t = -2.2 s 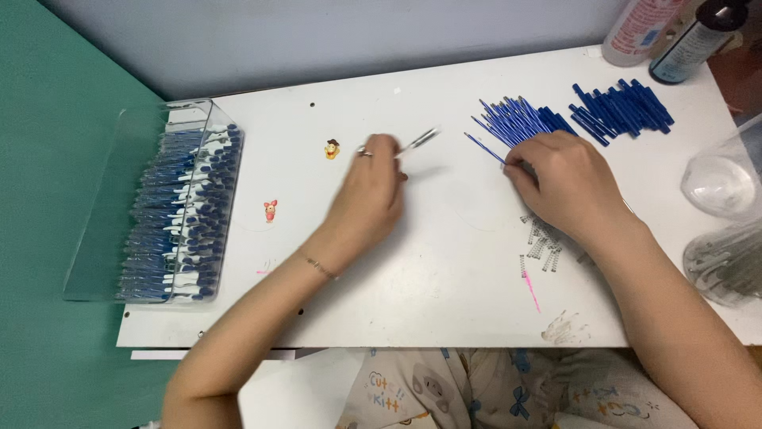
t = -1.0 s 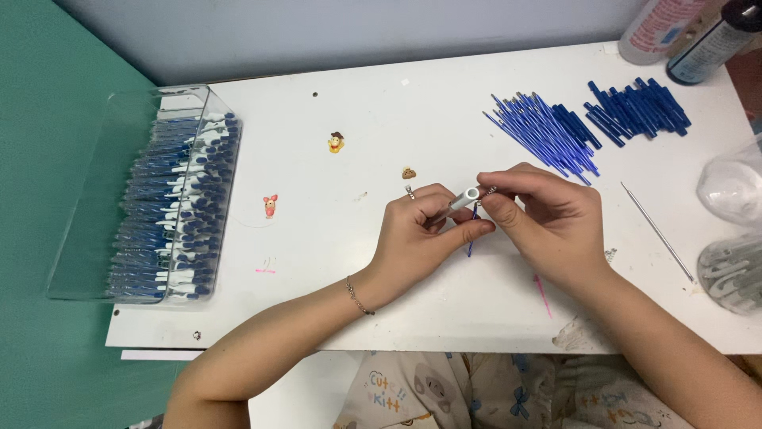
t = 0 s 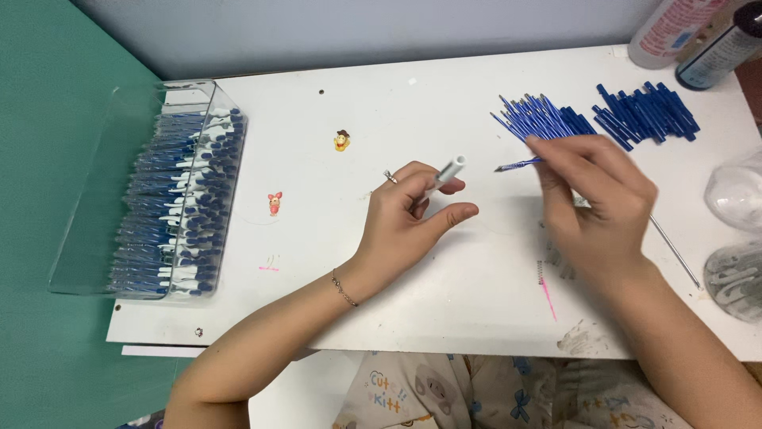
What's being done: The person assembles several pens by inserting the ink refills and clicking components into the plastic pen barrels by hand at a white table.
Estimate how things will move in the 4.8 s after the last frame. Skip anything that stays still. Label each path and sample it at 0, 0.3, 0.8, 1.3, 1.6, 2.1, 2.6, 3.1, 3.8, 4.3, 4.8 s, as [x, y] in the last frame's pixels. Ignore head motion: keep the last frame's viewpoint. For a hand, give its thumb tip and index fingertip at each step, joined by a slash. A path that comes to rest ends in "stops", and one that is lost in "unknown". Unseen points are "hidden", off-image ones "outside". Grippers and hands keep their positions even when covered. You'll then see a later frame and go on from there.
clear pen barrel with white clip: [441, 180] [455, 193] [457, 194] [474, 227] [480, 318] [457, 268] [466, 206] [476, 217] [485, 228] [492, 245] [499, 244]
thin blue ink refill: [527, 162] [529, 164] [531, 164] [472, 227] hidden hidden hidden hidden hidden hidden hidden
dark blue pen plunger: hidden hidden hidden hidden hidden hidden [589, 136] [558, 197] [528, 224] hidden hidden
left hand: [472, 209]/[445, 206] [477, 219]/[457, 213] [473, 218]/[455, 212] [462, 231]/[488, 203] [464, 317]/[477, 331] [465, 297]/[472, 321] [465, 223]/[481, 220] [470, 224]/[494, 205] [477, 234]/[501, 216] [482, 243]/[511, 239] [484, 252]/[514, 237]
right hand: [546, 154]/[531, 140] [587, 146]/[544, 139] [606, 150]/[549, 136] [510, 223]/[509, 182] [678, 113]/[671, 61] [612, 151]/[609, 146] [602, 136]/[595, 126] [579, 191]/[573, 176] [538, 218]/[515, 199] [527, 250]/[507, 237] [521, 236]/[493, 228]

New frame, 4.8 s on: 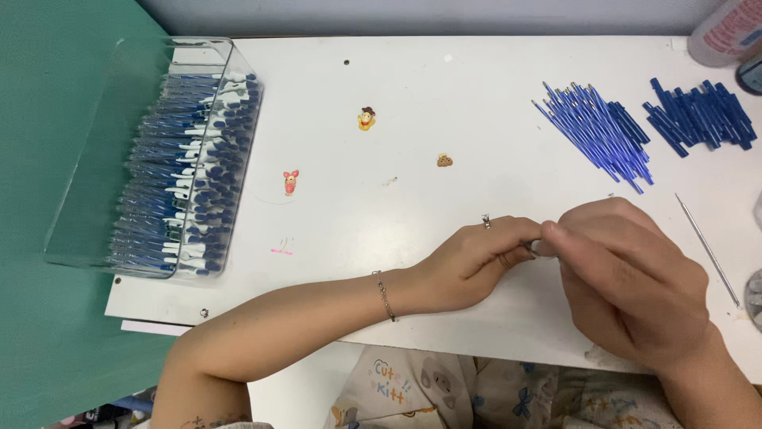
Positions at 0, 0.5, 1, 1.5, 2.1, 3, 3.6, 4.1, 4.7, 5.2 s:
clear pen barrel with white clip: [535, 247] [539, 249] [529, 241] [534, 234] [539, 240] [531, 229] [226, 82] [174, 153] hidden hidden
dark blue pen plunger: hidden hidden hidden hidden [590, 234] [577, 218] [273, 69] [202, 149] hidden hidden
clear jar of pen barrels: [755, 298] [755, 298] [755, 298] [755, 298] [755, 298] [755, 298] [755, 298] [755, 298] [755, 298] [680, 292]
left hand: [515, 253]/[553, 241] [525, 250]/[558, 241] [516, 239]/[553, 243] [520, 239]/[548, 221] [521, 248]/[534, 228] [514, 242]/[522, 218] [194, 122]/[223, 75] [132, 182]/[173, 158] [173, 178]/[173, 126] [566, 300]/[601, 288]
right hand: [574, 244]/[547, 234] [585, 253]/[559, 246] [565, 253]/[535, 239] [576, 226]/[555, 220] [599, 229]/[571, 217] [588, 225]/[579, 206] [566, 195]/[573, 154] [550, 226]/[545, 196] outside [680, 328]/outside

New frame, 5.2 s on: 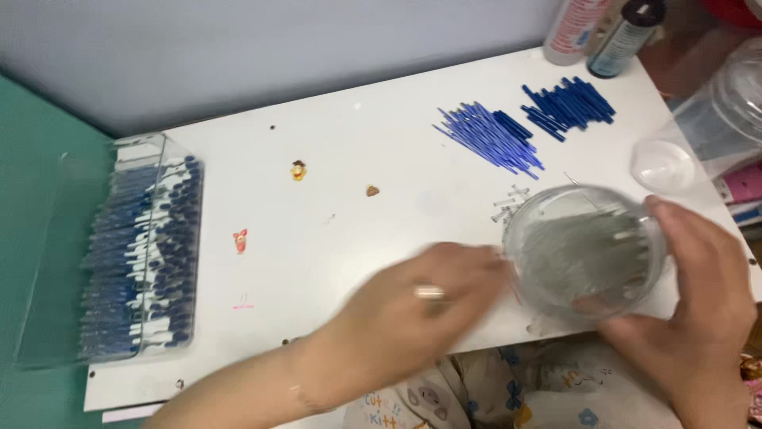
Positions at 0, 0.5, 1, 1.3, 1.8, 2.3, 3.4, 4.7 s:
clear jar of pen barrels: [586, 254] [556, 254] [553, 243] [611, 230] [681, 250] [702, 243] stops
bunch of clear pen barrels: hidden [553, 257] [538, 238] [423, 207] [320, 249] [312, 247] [298, 256] [298, 256]
clear pen barrel with white clip: hidden hidden hidden hidden hidden hidden [399, 180] [354, 152]
small metal spring: hidden hidden hidden hidden hidden hidden [438, 215] [402, 177]
left hand: [461, 284]/[486, 266] [500, 263]/[530, 219] [470, 259]/[468, 258] [382, 238]/[382, 247] [306, 284]/[292, 260] [305, 277]/[284, 252] [427, 217]/[404, 224] [390, 179]/[371, 193]
right hand: [582, 284]/[658, 212] [564, 265]/[552, 232] [549, 272]/[598, 208] [580, 274]/[653, 207] [700, 241]/[689, 238] unknown

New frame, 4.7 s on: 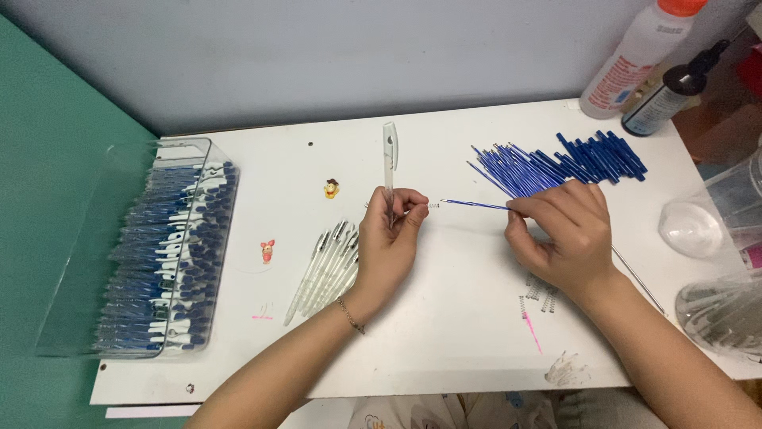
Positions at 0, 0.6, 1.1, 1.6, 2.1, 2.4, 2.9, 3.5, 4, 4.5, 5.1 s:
clear pen barrel with white clip: [389, 176] [411, 183] [433, 196] [433, 200] [444, 209] [420, 198] [440, 215] [443, 220] [467, 233] [479, 255] [482, 257]
small metal spring: [432, 205] [436, 216] [495, 172] [494, 174] hidden hidden hidden hidden hidden hidden hidden
thin blue ink refill: [481, 205] [469, 217] [523, 176] [523, 174] [501, 198] [419, 203] [436, 217] [439, 222] [462, 238] [472, 257] [476, 256]
dark blue pen plunger: hidden hidden hidden hidden hidden hidden hidden [589, 162] [557, 193] [554, 234] [551, 253]
left hand: [420, 205]/[400, 217] [434, 215]/[412, 224] [422, 212]/[408, 221] [418, 211]/[407, 218] [424, 212]/[422, 210] [420, 215]/[427, 205] [429, 228]/[439, 225] [432, 233]/[444, 231] [454, 251]/[469, 249] [465, 266]/[481, 255] [463, 261]/[480, 252]
right hand: [512, 208]/[508, 207] [501, 214]/[498, 214] [561, 181]/[553, 179] [568, 176]/[559, 172] [555, 188]/[529, 184] [568, 176]/[562, 144] [567, 177]/[567, 163] [579, 162]/[582, 159] [544, 195]/[539, 192] [538, 236]/[522, 235] [532, 255]/[520, 249]

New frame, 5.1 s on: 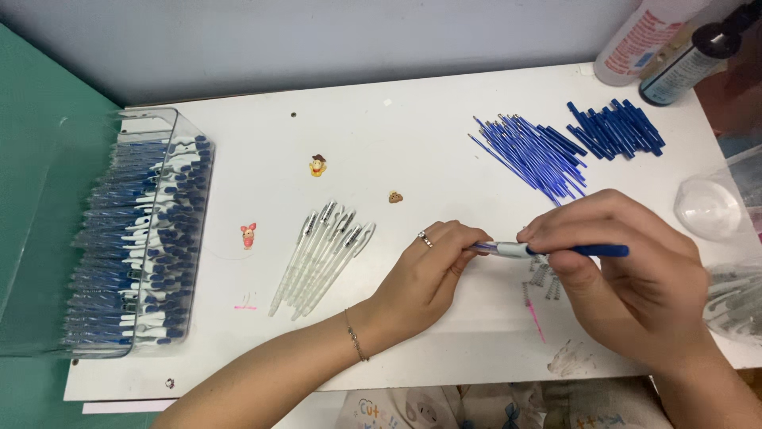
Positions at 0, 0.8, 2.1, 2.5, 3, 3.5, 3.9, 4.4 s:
clear pen barrel with white clip: [491, 248] [489, 247] [490, 248] [491, 249] [492, 250] [496, 249] [496, 249] [486, 232]
dark blue pen plunger: [579, 250] [543, 237] [535, 219] [530, 223] [522, 214] [528, 209] [527, 210] [514, 184]
left hand: [468, 251]/[489, 242] [469, 255]/[486, 245] [467, 266]/[493, 247] [475, 264]/[496, 250] [478, 269]/[507, 257] [476, 269]/[513, 275] [479, 266]/[512, 272] [469, 255]/[495, 235]
right hand: [556, 252]/[540, 244] [523, 236]/[539, 207] [521, 209]/[515, 201] [543, 220]/[539, 186] [524, 212]/[515, 198] [535, 208]/[514, 203] [530, 209]/[516, 203] [538, 208]/[516, 165]

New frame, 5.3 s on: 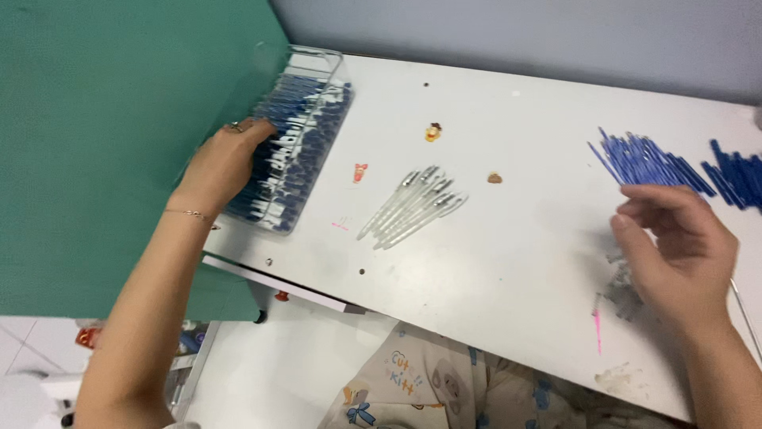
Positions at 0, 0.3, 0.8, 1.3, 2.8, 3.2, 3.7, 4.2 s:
clear pen barrel with white clip: hidden hidden [447, 202] [503, 212] [546, 215] [547, 215] stops
thin blue ink refill: hidden hidden [644, 215] [681, 140] [594, 245] [608, 237] [579, 226] [587, 223]
small metal spring: hidden hidden hidden hidden [566, 231] [569, 225] [577, 221] [575, 217]
left hand: [230, 153]/[273, 130] [240, 150]/[274, 110] [438, 220]/[431, 215] [511, 239]/[529, 210] [550, 226]/[551, 223] [545, 224]/[547, 220] [538, 228]/[550, 217] [566, 220]/[571, 212]
right hand: [619, 216]/[626, 192] [621, 215]/[614, 200] [632, 208]/[636, 201] [702, 176]/[709, 172] [572, 232]/[577, 228] [580, 233]/[577, 224] [591, 235]/[582, 221] [590, 240]/[584, 222]

